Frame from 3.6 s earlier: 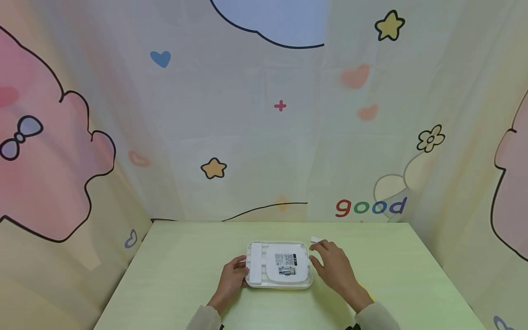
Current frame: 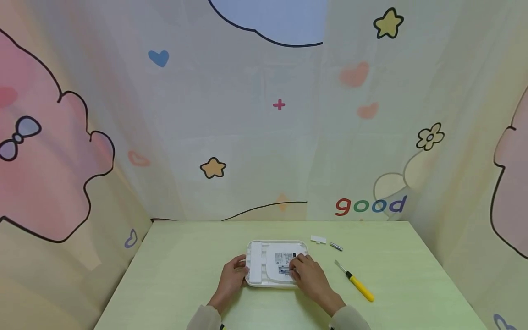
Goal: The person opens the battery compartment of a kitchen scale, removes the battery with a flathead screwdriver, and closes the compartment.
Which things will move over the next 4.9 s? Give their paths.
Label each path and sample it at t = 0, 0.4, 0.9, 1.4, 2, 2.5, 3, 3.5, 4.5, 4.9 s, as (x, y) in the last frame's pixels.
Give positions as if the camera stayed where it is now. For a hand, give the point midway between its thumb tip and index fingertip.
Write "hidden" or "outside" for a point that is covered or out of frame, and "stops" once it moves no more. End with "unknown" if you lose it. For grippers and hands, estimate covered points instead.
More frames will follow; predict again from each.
small blue and silver battery: (285, 269) (287, 267) (294, 260) (305, 255) (321, 245) (330, 243) (333, 244) (332, 248) stops
right hand: (292, 264) (294, 260) (300, 255) (309, 250) (323, 241) (332, 241) stops

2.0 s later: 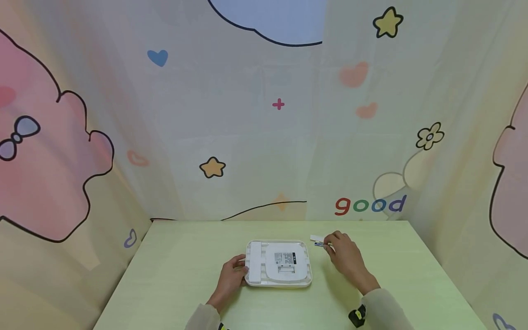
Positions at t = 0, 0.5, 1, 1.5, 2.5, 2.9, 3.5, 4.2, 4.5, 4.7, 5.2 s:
small blue and silver battery: (320, 245) (330, 243) (333, 244) (332, 247) stops
right hand: (323, 241) (332, 240) (334, 242) (334, 243) (334, 245) (333, 243) (327, 239) (321, 236) stops

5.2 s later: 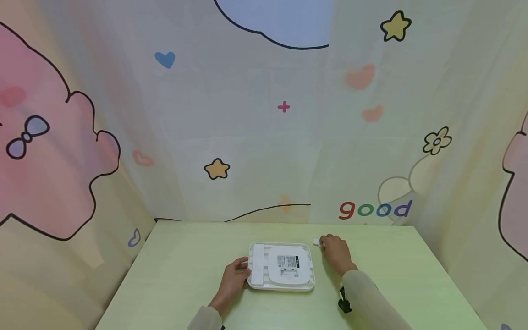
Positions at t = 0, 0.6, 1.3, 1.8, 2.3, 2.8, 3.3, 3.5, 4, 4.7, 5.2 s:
white plastic battery cover: (318, 241) (322, 242) hidden hidden hidden (303, 258) (289, 266) (288, 268) stops
right hand: (321, 240) (321, 238) (319, 236) (316, 239) (308, 242) (300, 252) (295, 261) (294, 263) (293, 266) stops

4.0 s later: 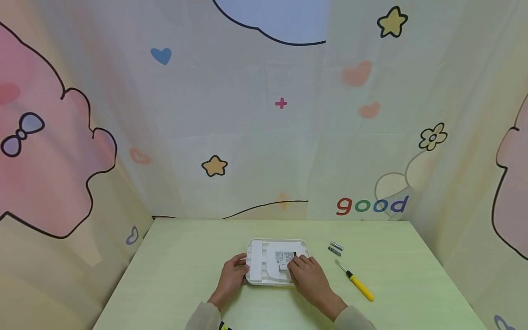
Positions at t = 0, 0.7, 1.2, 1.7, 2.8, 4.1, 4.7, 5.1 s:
right hand: (291, 262) (290, 261) (289, 264) (289, 265) (286, 268) (309, 252) (308, 256) (307, 257)

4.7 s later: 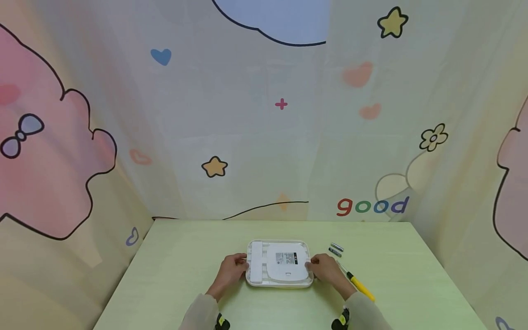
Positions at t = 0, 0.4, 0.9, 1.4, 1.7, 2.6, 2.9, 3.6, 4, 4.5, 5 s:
white and yellow kitchen scale: (279, 264) (278, 263) (280, 256) (280, 250) (280, 248) (281, 247) (282, 249) (283, 254) (281, 257) (281, 259) (280, 262)
white plastic battery cover: (287, 270) (286, 270) (288, 265) (288, 261) (288, 260) hidden hidden hidden hidden hidden hidden
left hand: (252, 253) (252, 253) (252, 248) (251, 243) (252, 242) (252, 246) (253, 247) (253, 249) (253, 251) stops
right hand: (308, 257) (308, 258) (310, 250) (311, 247) (310, 245) (310, 245) (311, 247) (310, 251) (312, 254) (311, 257) (309, 263)

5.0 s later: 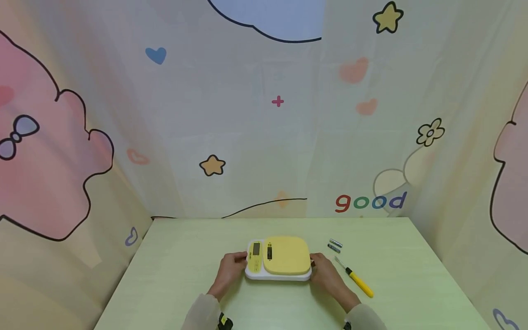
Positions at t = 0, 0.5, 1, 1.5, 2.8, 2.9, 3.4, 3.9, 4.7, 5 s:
left hand: (251, 251) (252, 253) (252, 252) (252, 242) (261, 235) (260, 236) (253, 242) (252, 251) (251, 267) (251, 271)
right hand: (308, 260) (304, 263) (305, 263) (308, 263) (307, 267) (308, 267) (308, 266) (310, 261) (309, 251) (308, 247)

